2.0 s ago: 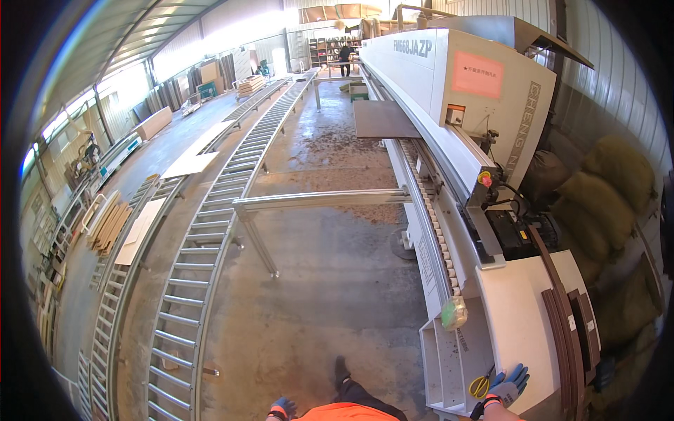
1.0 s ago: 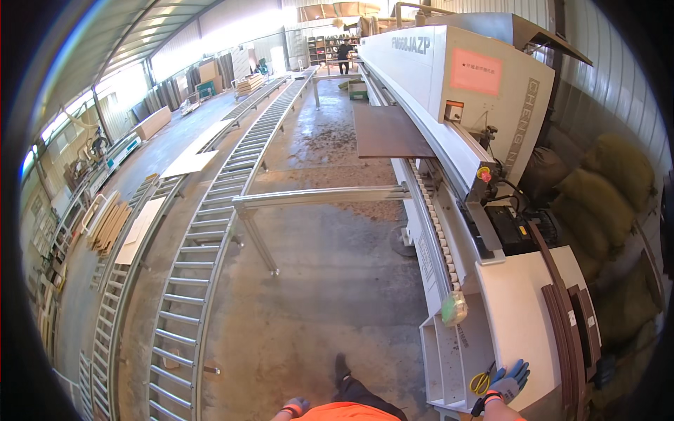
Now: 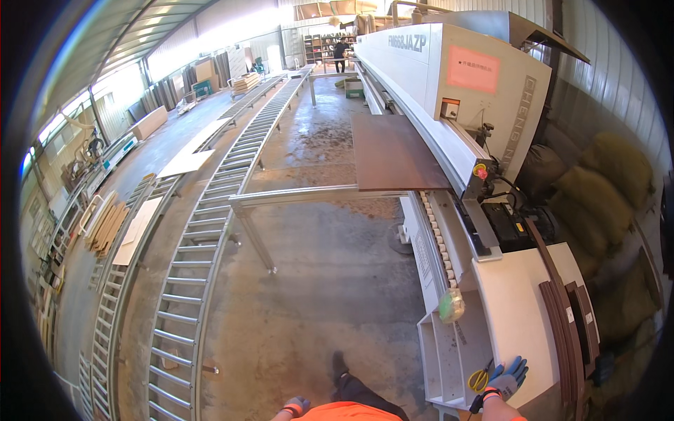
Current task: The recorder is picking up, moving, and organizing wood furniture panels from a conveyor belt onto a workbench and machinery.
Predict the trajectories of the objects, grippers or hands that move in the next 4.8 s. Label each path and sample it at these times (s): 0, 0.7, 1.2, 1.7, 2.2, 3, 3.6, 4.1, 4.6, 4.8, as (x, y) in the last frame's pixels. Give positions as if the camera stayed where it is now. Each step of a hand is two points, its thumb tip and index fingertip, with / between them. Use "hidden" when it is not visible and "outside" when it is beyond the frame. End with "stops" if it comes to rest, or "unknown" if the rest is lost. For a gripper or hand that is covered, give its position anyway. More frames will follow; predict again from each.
wide brown wood panel: (395, 151) (395, 151) (395, 151) (427, 232) (427, 252) (438, 314) (455, 380) (455, 410) outside (398, 414)
left hand: (310, 402)/(305, 402) (300, 406)/(297, 405) (296, 322)/(297, 326) (365, 315)/(367, 309) (379, 352)/(375, 360) (370, 331)/(377, 334) (206, 230)/(215, 218) (357, 344)/(369, 350) (368, 398)/(374, 393) outside
right hand: (506, 367)/(522, 359) (498, 368)/(517, 359) (499, 372)/(514, 363) (479, 383)/(489, 377) (413, 352)/(402, 345) outside/(423, 416) outside outside outside outside

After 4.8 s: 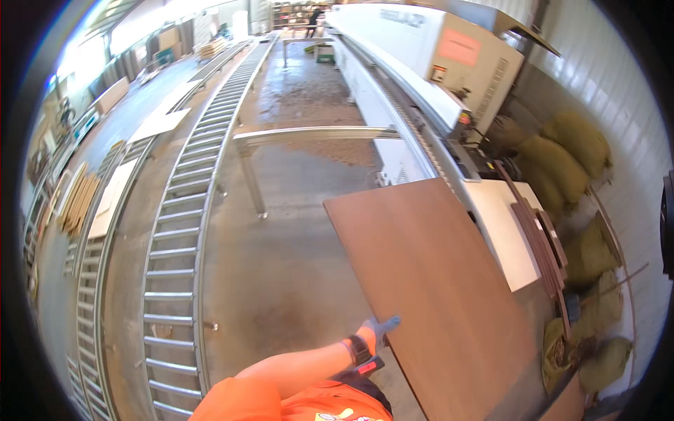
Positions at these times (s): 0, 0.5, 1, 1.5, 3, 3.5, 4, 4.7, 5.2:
wide brown wood panel: (437, 295) (235, 321) (164, 372) (195, 407) hidden hidden hidden hidden hidden
left hand: (396, 318)/(398, 314) (217, 362)/(224, 359) (191, 402)/(194, 401) (221, 418)/(223, 417) (127, 397)/(135, 396) (273, 281)/(270, 278) (361, 346)/(363, 345) (384, 279)/(383, 282) (413, 289)/(408, 288)
right hand: (462, 390)/(460, 384) (385, 320)/(381, 323) (198, 303)/(212, 307) (201, 331)/(207, 328) (236, 386)/(236, 384) (347, 361)/(341, 361) (417, 374)/(410, 372) (489, 232)/(486, 233) (497, 218)/(508, 203)

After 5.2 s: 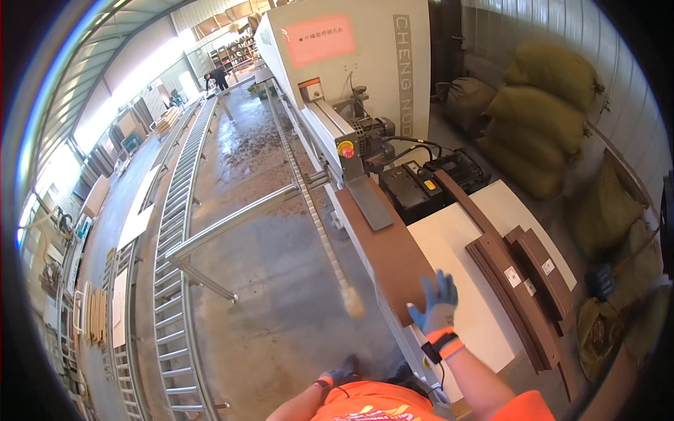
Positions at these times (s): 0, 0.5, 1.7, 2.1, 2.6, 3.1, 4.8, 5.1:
short narrow brown wood panel: (388, 253) (419, 283) (436, 345) (436, 345) (436, 345) (436, 345) (548, 259) (541, 266)
stack of short brown wood strips with label: (543, 269) (543, 269) (539, 269) (535, 274) (565, 254) (470, 329) (569, 237) (555, 251)
left hand: (346, 379)/(344, 376) (354, 367)/(352, 363) (512, 222)/(496, 210) (520, 241)/(504, 227) (548, 221)/(529, 207) (442, 295)/(428, 267) (527, 182)/(514, 175) (531, 214)/(512, 205)
right hand: (417, 301)/(431, 275) (436, 362)/(449, 339) (570, 310)/(580, 314) (558, 305)/(557, 321) (596, 300)/(596, 309) (508, 368)/(519, 375) (599, 290)/(590, 299) (581, 287)/(575, 296)

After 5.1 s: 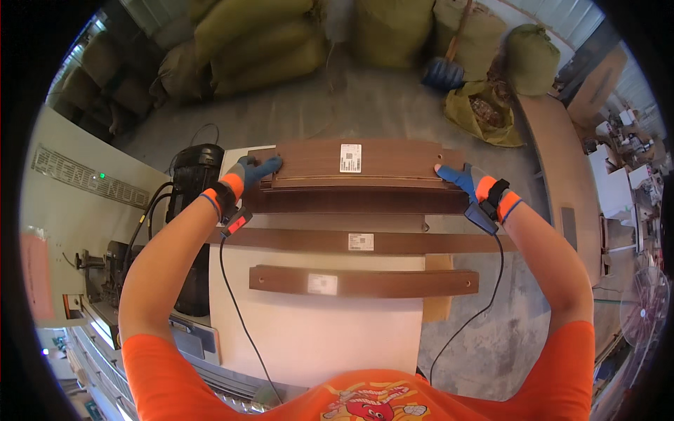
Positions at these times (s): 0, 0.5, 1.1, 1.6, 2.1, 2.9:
short narrow brown wood panel: (356, 202) (332, 207) (332, 207) (332, 207) hidden hidden
stack of short brown wood strips with label: (356, 164) (346, 184) stops
left hand: (283, 161)/(261, 164) (270, 156)/(242, 145) (146, 297)/(160, 283) outside outside outside
right hand: (437, 165)/(438, 169) (436, 169)/(452, 160) outside outside (350, 413)/(353, 412) outside/(303, 420)

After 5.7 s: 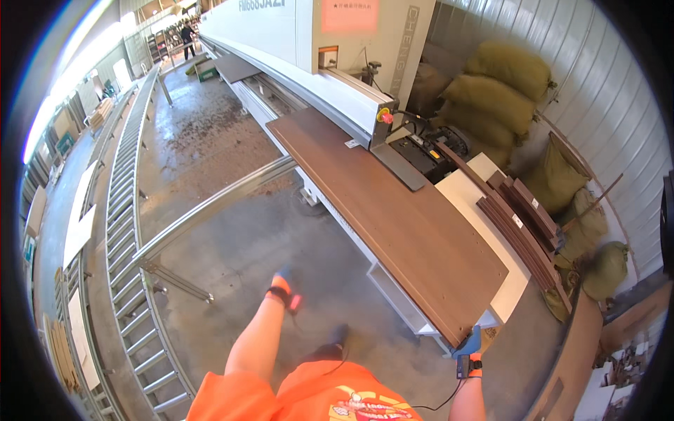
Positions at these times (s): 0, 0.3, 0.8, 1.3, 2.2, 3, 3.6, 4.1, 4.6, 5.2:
long brown wood panel with white label: (390, 216) (391, 203) (450, 247) (450, 277) (289, 373) outside outside outside outside outside
left hand: (294, 265)/(301, 266) (332, 213)/(345, 217) (368, 253)/(375, 253) (381, 292)/(380, 286) (289, 410)/(304, 401) outside outside outside outside outside
right hand: (479, 324)/(465, 318) (485, 337)/(477, 335) (496, 358)/(486, 355) (507, 356)/(497, 347) (505, 346)/(496, 337) (127, 359)/(139, 355) (140, 399)/(149, 394) (171, 388)/(179, 386) (157, 398)/(163, 397) (293, 420)/(296, 420)

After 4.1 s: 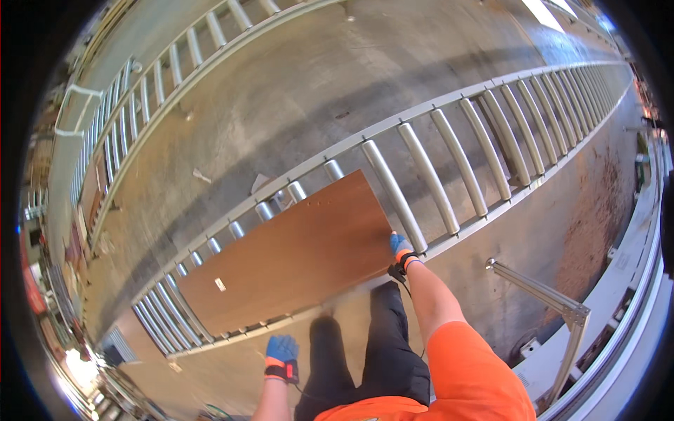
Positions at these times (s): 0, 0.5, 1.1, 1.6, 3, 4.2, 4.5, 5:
long brown wood panel with white label: (293, 256) (287, 258) (301, 273) stops
long plain brown wood panel: (607, 371) (607, 371) (607, 371) (607, 371) outside outside outside outside
left hand: (269, 338)/(280, 333) (299, 297)/(308, 291) (264, 318)/(266, 313) (318, 363)/(324, 356) outside outside outside outside
right hand: (389, 232)/(389, 240) (395, 254)/(392, 255) (368, 406)/(365, 405) (321, 404)/(319, 402) outside outside outside outside

